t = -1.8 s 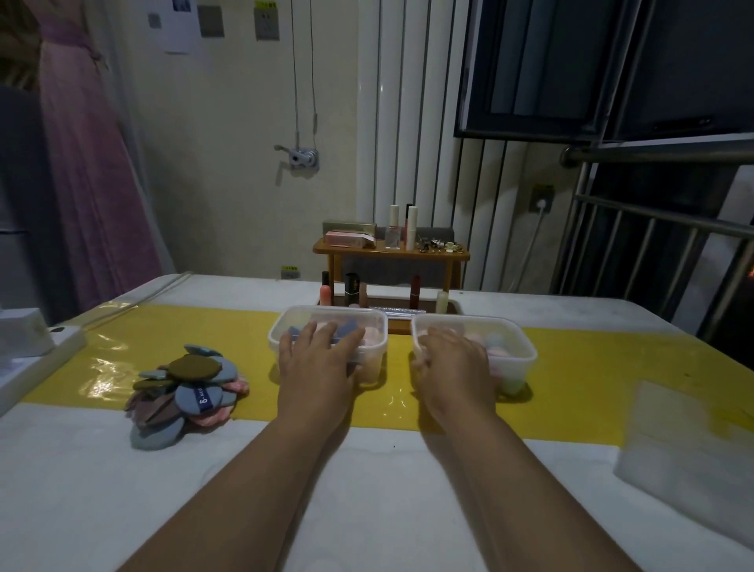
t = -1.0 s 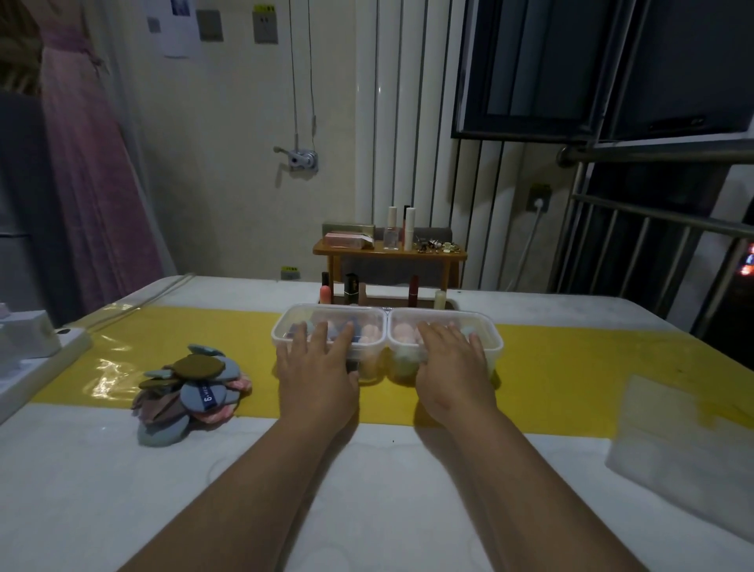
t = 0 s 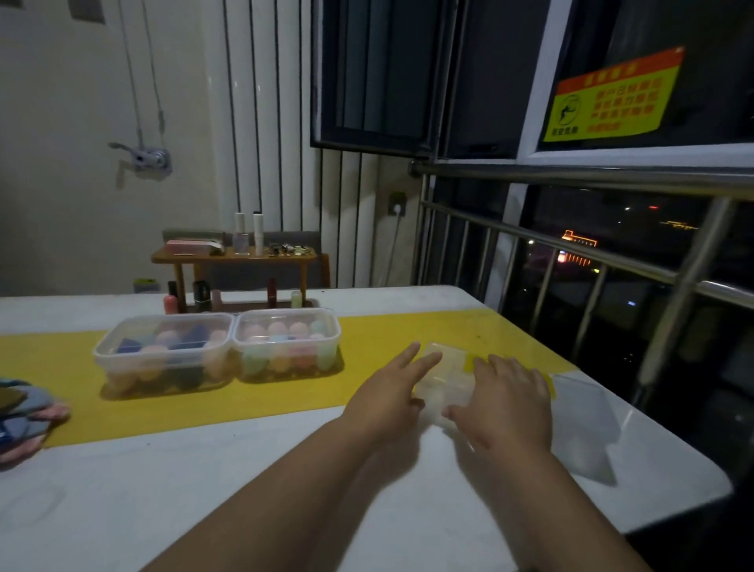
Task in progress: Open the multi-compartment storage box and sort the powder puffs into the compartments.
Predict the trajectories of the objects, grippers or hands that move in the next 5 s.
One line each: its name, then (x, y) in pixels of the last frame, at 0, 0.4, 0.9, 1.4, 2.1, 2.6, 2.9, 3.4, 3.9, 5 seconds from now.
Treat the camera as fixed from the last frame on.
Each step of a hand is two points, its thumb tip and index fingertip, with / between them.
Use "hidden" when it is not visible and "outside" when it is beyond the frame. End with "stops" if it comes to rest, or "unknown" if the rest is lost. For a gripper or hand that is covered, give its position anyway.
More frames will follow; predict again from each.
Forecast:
clear compartment box with yellow handle: (518, 403) (482, 401) (313, 399) (233, 406) (217, 411) (216, 415) (210, 419) (203, 420) (208, 406) (226, 406)
left hand: (414, 398)/(439, 347) (391, 388)/(408, 359) (222, 408)/(239, 372) (135, 425)/(152, 384) (167, 436)/(159, 394) (172, 402)/(158, 385) (165, 391)/(156, 376) (119, 400)/(112, 360) (120, 342)/(121, 340) (116, 364)/(137, 325)
right hand: (439, 399)/(472, 360) (415, 401)/(441, 354) (244, 419)/(273, 370) (217, 451)/(221, 389) (270, 417)/(273, 383) (266, 389)/(280, 361) (264, 382)/(277, 358) (256, 389)/(293, 358) (278, 317)/(299, 326) (213, 355)/(208, 342)

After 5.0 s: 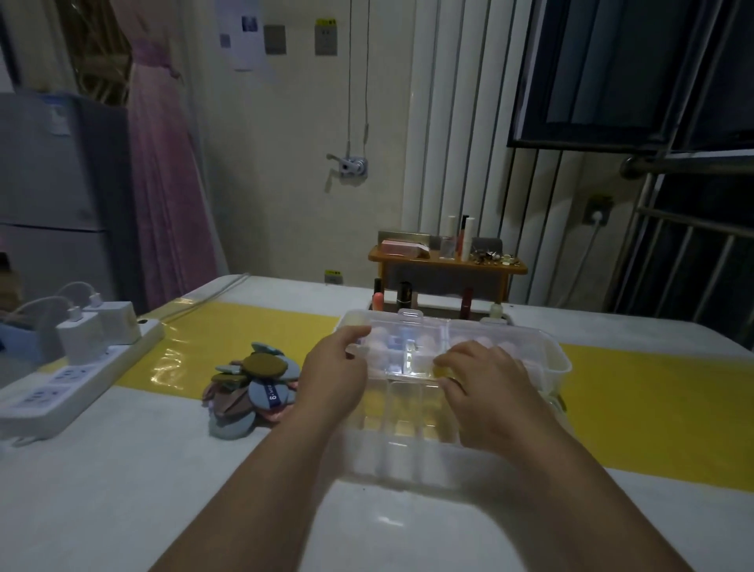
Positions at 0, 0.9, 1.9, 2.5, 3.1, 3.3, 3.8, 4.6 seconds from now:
clear compartment box with yellow handle: (454, 427) (482, 444) (510, 454) stops
pile of assorted powder puffs: (251, 390) (260, 384) (342, 418) (335, 427) (328, 428) stops
olive-brown powder puff: (264, 364) hidden hidden hidden hidden hidden hidden (398, 358)
pink marbled powder puff: hidden (300, 378) (375, 405) (370, 419) stops
left hand: (352, 355)/(368, 320) (310, 377)/(293, 365) (371, 395)/(368, 377) (377, 438)/(372, 366) (367, 404)/(368, 377) (348, 398)/(367, 376) (342, 373)/(356, 358) (375, 352)/(381, 351)
right hand: (439, 366)/(429, 350) (456, 400)/(433, 362) (477, 418)/(449, 369) (471, 395)/(456, 363) (460, 388)/(450, 370) (458, 387)/(446, 370) (437, 394)/(420, 379) (426, 367)/(418, 355)

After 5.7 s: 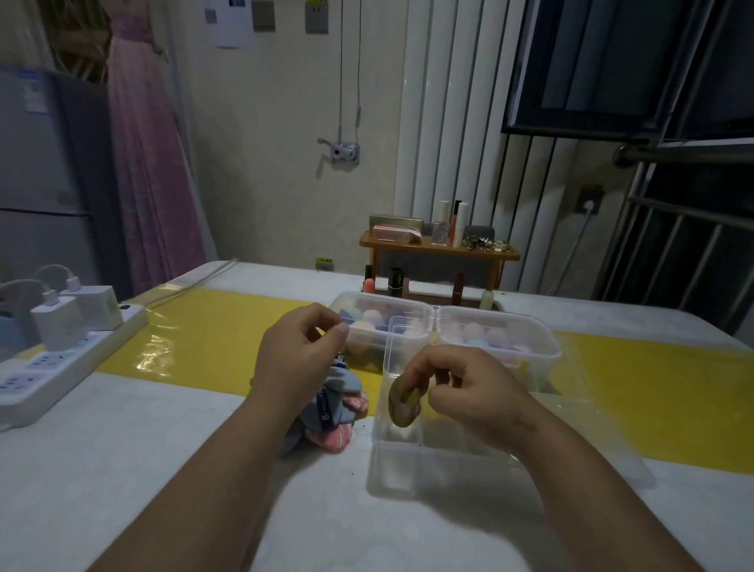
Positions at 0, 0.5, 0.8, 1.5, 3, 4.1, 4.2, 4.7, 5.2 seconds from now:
olive-brown powder puff: (403, 402) (397, 418) (392, 423) stops
light blue powder puff: hidden hidden hidden hidden (389, 343) (409, 398) (408, 404) (403, 422) (403, 422)
left hand: (343, 324)/(347, 331) (342, 323)/(345, 331) (336, 351)/(347, 347) (358, 377)/(344, 374) (368, 340)/(375, 326) (345, 329)/(350, 322) (343, 327)/(350, 322) (341, 331)/(348, 324) (374, 396)/(370, 373)
right hand: (430, 397)/(395, 387) (419, 407)/(377, 391) (421, 403)/(385, 390) (424, 376)/(400, 374) (414, 376)/(391, 344) (417, 381)/(406, 378) (414, 385)/(404, 384) (403, 393)/(394, 394) (410, 377)/(398, 381)

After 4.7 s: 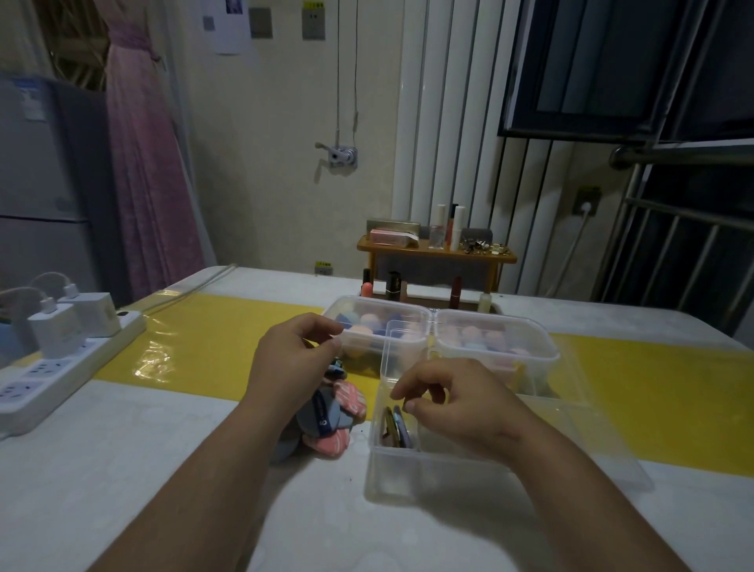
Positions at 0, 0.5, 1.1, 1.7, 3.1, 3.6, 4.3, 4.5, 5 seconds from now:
pink marbled powder puff: (351, 399) (354, 399) (355, 382) (366, 348) (414, 401) (410, 423) (410, 433) (408, 430) (409, 422)
blue powder puff with navy ribbon: (322, 413) (322, 413) (322, 413) (322, 413) (322, 413) (322, 413) (322, 413) (326, 419) (335, 389)
left hand: (339, 336)/(345, 329) (372, 401)/(368, 377) (375, 380)/(365, 372) (350, 337)/(359, 330) (353, 339)/(355, 341) (351, 337)/(352, 340) (337, 378)/(350, 377) (330, 395)/(348, 399) (342, 380)/(337, 368)
right hand: (401, 398)/(390, 399) (407, 382)/(395, 386) (409, 380)/(397, 383) (422, 365)/(405, 354) (419, 379)/(410, 386) (408, 398)/(397, 404) (389, 408)/(394, 414) (400, 402)/(396, 414) (425, 363)/(406, 359)

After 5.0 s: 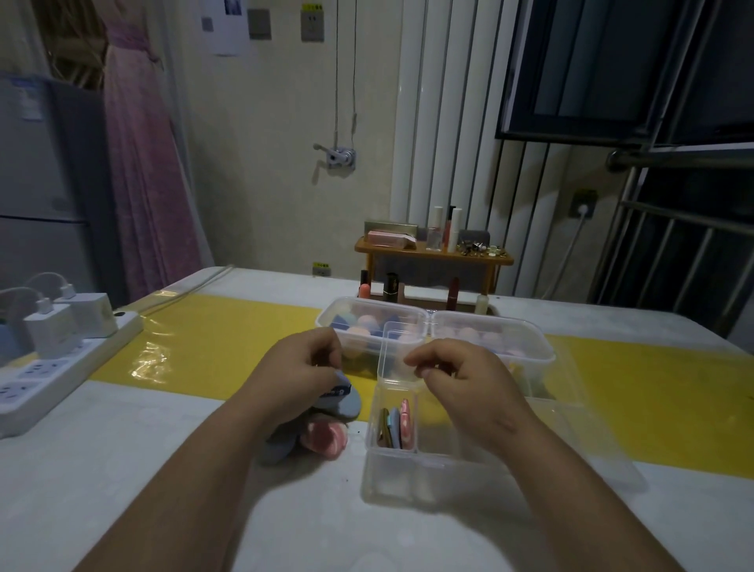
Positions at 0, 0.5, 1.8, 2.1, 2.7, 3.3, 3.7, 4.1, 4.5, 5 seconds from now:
blue powder puff with navy ribbon: (331, 389) (369, 351) (435, 423) (433, 431) (422, 432) stops
light blue powder puff: (344, 405) (344, 405) (344, 405) (344, 405) (344, 405) (343, 395) (340, 361) (367, 344) (386, 346) (428, 365)
left hand: (339, 380)/(334, 369) (354, 360)/(344, 353) (344, 363)/(359, 356) (336, 364)/(356, 358) (335, 376)/(347, 374) (363, 386)/(350, 383) (343, 335)/(347, 341) (348, 328)/(354, 314) (360, 342)/(363, 343) (368, 344)/(377, 345)
right hand: (421, 364)/(403, 360) (416, 364)/(403, 358) (429, 380)/(426, 404) (421, 389)/(415, 410) (421, 392)/(418, 408) (425, 388)/(418, 398) (429, 382)/(421, 382) (426, 370)/(415, 363) (425, 371)/(404, 353) (443, 340)/(425, 353)

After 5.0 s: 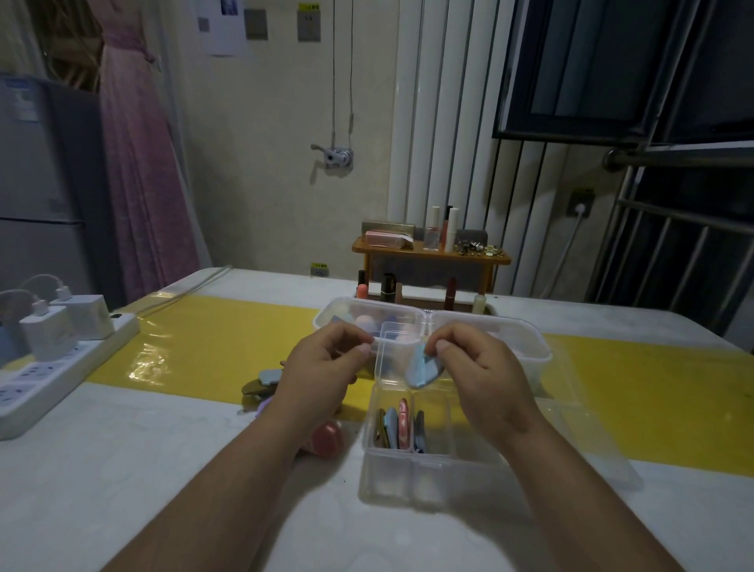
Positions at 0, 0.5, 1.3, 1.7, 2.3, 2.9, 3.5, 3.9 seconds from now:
light blue powder puff: (424, 366) (440, 406) (428, 435) stops
blue powder puff with navy ribbon: hidden hidden hidden hidden hidden hidden (342, 350) (371, 346)
left hand: (365, 345)/(374, 345) (354, 340)/(360, 341) (350, 341)/(358, 342) (328, 352)/(342, 350) (312, 375)/(325, 377) (324, 378)/(329, 388) (326, 354)/(335, 350) (349, 344)/(359, 341)
right hand: (439, 340)/(422, 354) (433, 370)/(428, 390) (414, 404)/(418, 402) (413, 387)/(412, 400) (412, 382)/(411, 397) (411, 380)/(409, 395) (413, 371)/(408, 380) (417, 363)/(411, 361)

